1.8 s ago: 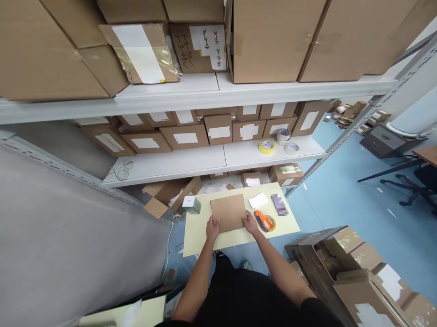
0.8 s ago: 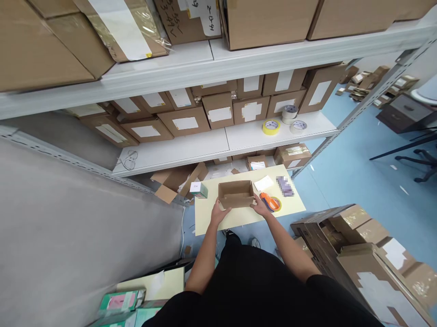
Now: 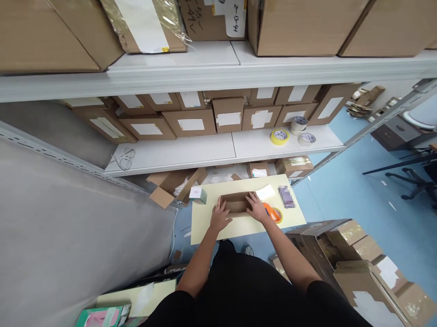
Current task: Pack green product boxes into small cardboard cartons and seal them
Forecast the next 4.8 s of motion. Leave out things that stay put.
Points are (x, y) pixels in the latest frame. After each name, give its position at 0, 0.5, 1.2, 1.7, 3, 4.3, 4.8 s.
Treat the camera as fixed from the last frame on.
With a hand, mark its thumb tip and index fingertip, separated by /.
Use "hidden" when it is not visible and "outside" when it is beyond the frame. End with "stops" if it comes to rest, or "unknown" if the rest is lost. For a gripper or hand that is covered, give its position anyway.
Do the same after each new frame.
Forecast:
small brown cardboard carton: (236, 204) (234, 204) (225, 260) outside outside outside outside
left hand: (233, 219)/(232, 212) (227, 215)/(230, 218) (220, 275)/(223, 274) outside outside outside outside
right hand: (248, 210)/(244, 197) (249, 210)/(244, 198) (238, 238)/(227, 229) outside outside outside outside

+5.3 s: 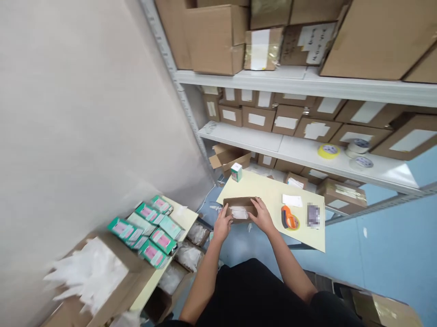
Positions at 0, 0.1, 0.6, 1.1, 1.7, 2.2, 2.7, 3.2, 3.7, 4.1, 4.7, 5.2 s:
small brown cardboard carton: (240, 210) (248, 204) (251, 182) (244, 178) (244, 178) (244, 178) (250, 182) (250, 182) (255, 189) (258, 208) (213, 242) outside
green product box: (236, 172) (236, 172) (236, 172) (235, 169) (231, 166) (253, 176) (253, 189) (253, 191) (254, 194) (255, 210) (217, 239) (139, 317)
white packing filler wad: (239, 213) (245, 208) (251, 191) (249, 191) (247, 190) (247, 190) hidden hidden hidden hidden hidden hidden
left hand: (230, 222)/(233, 222) (236, 216)/(239, 216) (243, 193)/(249, 189) (232, 168)/(231, 162) (228, 163)/(228, 159) (239, 168)/(241, 167) (243, 180)/(242, 176) (246, 192)/(247, 188) (244, 197)/(246, 200) (244, 216)/(247, 218) (207, 256)/(211, 256) outside
right hand: (249, 212)/(250, 199) (257, 209)/(258, 196) (255, 187)/(260, 179) (239, 164)/(239, 164) (238, 162)/(240, 162) (261, 175)/(262, 175) (267, 183)/(273, 185) (261, 185)/(266, 183) (268, 194)/(272, 186) (272, 210)/(274, 199) (233, 230)/(230, 217) (137, 306)/(129, 293)

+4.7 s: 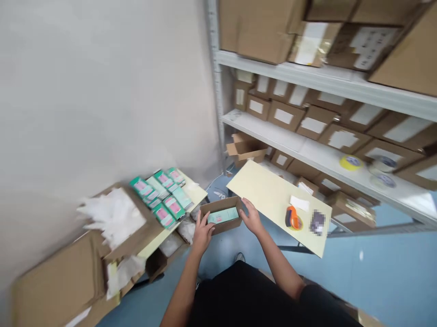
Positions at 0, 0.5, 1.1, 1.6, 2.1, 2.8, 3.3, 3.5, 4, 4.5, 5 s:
small brown cardboard carton: (222, 215) (125, 275) (111, 276) (111, 274) (108, 281) (158, 248) (249, 215) (264, 209) (271, 182) (269, 180) (271, 183)
green product box: (223, 216) (136, 267) (124, 265) (123, 266) (122, 268) (164, 245) (245, 215) (260, 210) (268, 186) (266, 184) (269, 187)
white packing filler wad: hidden hidden hidden (122, 231) (108, 243) (171, 240) (251, 215) (266, 211) (273, 187) stops
left hand: (212, 227)/(215, 228) (128, 285)/(137, 282) (111, 289)/(121, 281) (112, 290)/(121, 283) (110, 293)/(119, 286) (161, 261)/(167, 258) (237, 224)/(240, 225) (249, 216)/(252, 219) (260, 188)/(261, 191) (258, 183)/(257, 173) (260, 186)/(264, 179)
right hand: (241, 210)/(240, 198) (149, 249)/(144, 237) (118, 241)/(115, 227) (121, 231)/(123, 231) (109, 246)/(105, 241) (177, 242)/(171, 226) (262, 211)/(263, 198) (276, 209)/(279, 197) (284, 197)/(290, 188) (277, 200)/(288, 195) (273, 201)/(281, 195)

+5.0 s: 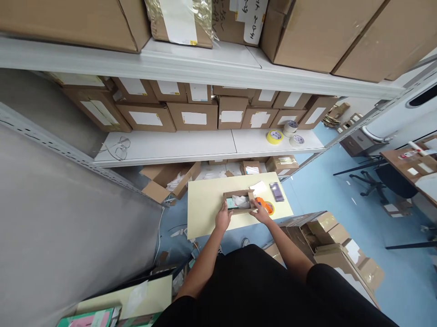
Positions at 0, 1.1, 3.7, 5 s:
small brown cardboard carton: (239, 202) (240, 200) (241, 199) (250, 201)
orange and blue tape dispenser: (264, 206) (264, 206) (262, 200) (250, 199)
left hand: (231, 211)/(227, 199) (232, 210)/(233, 208) (235, 207)/(233, 201) (250, 189)/(247, 192)
right hand: (250, 212)/(251, 199) (247, 210)/(247, 208) (262, 205)/(262, 202) (253, 205)/(250, 200)

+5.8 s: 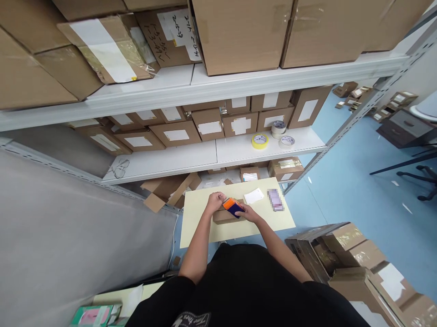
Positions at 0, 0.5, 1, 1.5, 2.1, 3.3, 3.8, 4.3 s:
orange and blue tape dispenser: (234, 207) (236, 207) (233, 206) (236, 199) (233, 196) (234, 211) stops
left hand: (225, 198)/(226, 199) (198, 203)/(200, 202) (197, 207)/(199, 207) (204, 211)/(204, 211) (208, 206)/(208, 207) (209, 213)/(207, 215) (215, 214)/(214, 216) unknown
right hand: (235, 213)/(235, 210) (240, 212)/(239, 208) (232, 203)/(238, 205) (235, 195)/(242, 201) (234, 195)/(241, 201) (233, 209)/(240, 211) stops

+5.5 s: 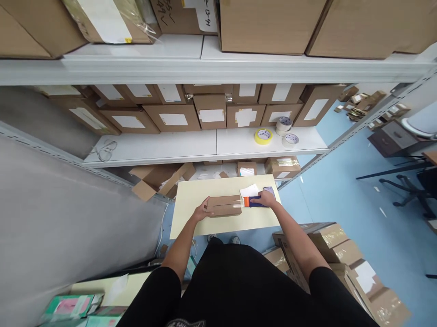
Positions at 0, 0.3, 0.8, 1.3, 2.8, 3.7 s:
small brown cardboard carton: (225, 206) (224, 205) (218, 205) (200, 209) (216, 205) (215, 207)
orange and blue tape dispenser: (253, 202) (255, 202) (245, 204) (208, 205) (239, 206) (214, 204)
left hand: (214, 214)/(208, 199) (214, 213)/(209, 198) (207, 214)/(203, 199) (191, 206)/(192, 202) (206, 201)/(209, 202) (204, 201)/(204, 199)
right hand: (250, 201)/(259, 201) (253, 201)/(261, 201) (243, 202)/(252, 202) (204, 203)/(217, 203) (237, 204)/(246, 206) (210, 204)/(221, 202)

